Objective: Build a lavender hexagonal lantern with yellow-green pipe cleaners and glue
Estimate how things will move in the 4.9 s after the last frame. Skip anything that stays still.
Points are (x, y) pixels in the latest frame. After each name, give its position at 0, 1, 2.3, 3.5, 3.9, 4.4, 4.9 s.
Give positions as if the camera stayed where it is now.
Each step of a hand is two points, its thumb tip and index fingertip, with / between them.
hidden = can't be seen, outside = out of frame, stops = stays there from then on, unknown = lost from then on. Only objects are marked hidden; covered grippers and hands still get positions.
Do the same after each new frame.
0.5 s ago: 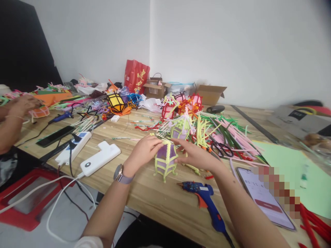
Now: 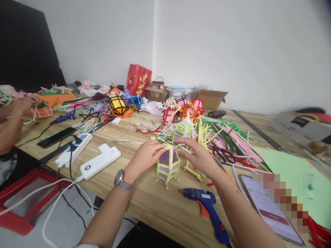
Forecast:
short twisted yellow-green pipe cleaner: (167, 147) (167, 147) (165, 145) (158, 138) (162, 144) (163, 146) (163, 148)
left hand: (166, 149)/(167, 151) (166, 150)/(166, 152) (162, 148)/(163, 148) (159, 144)/(158, 143) (160, 149)/(161, 149) (160, 150)/(161, 152) (160, 151)/(161, 153)
right hand: (177, 150)/(172, 142) (171, 147)/(167, 148) (174, 144)/(169, 143) (175, 152)/(170, 150) stops

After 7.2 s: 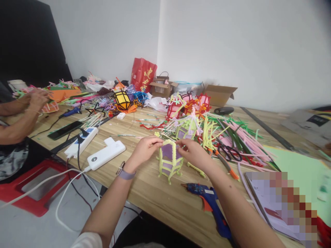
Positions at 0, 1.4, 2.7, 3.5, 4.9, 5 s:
short twisted yellow-green pipe cleaner: (167, 143) (171, 143) (174, 148) stops
left hand: (162, 144)/(165, 145) (165, 145)/(168, 147) (169, 153)/(171, 155) (168, 156)/(172, 153) (168, 151)/(169, 154) (168, 151)/(168, 155)

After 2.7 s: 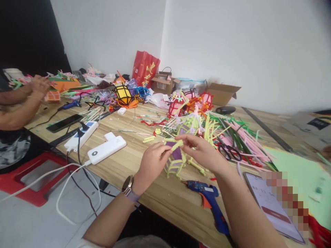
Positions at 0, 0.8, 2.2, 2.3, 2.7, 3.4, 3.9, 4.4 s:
short twisted yellow-green pipe cleaner: (176, 146) (174, 147) (175, 145) (175, 145) (174, 144) (174, 139) (178, 123) (164, 116)
left hand: (171, 151)/(173, 152) (170, 154)/(174, 150) (170, 148)/(171, 152) (170, 148)/(170, 152) (170, 148)/(171, 151) (171, 144)/(171, 145) (179, 128)/(179, 130) (168, 123)/(165, 125)
right hand: (183, 146)/(174, 141) (179, 143)/(175, 143) (179, 143)/(175, 142) (180, 143)/(175, 141) (180, 143)/(176, 139) (208, 145)/(204, 145) (208, 202)/(215, 198) (213, 205)/(217, 198)

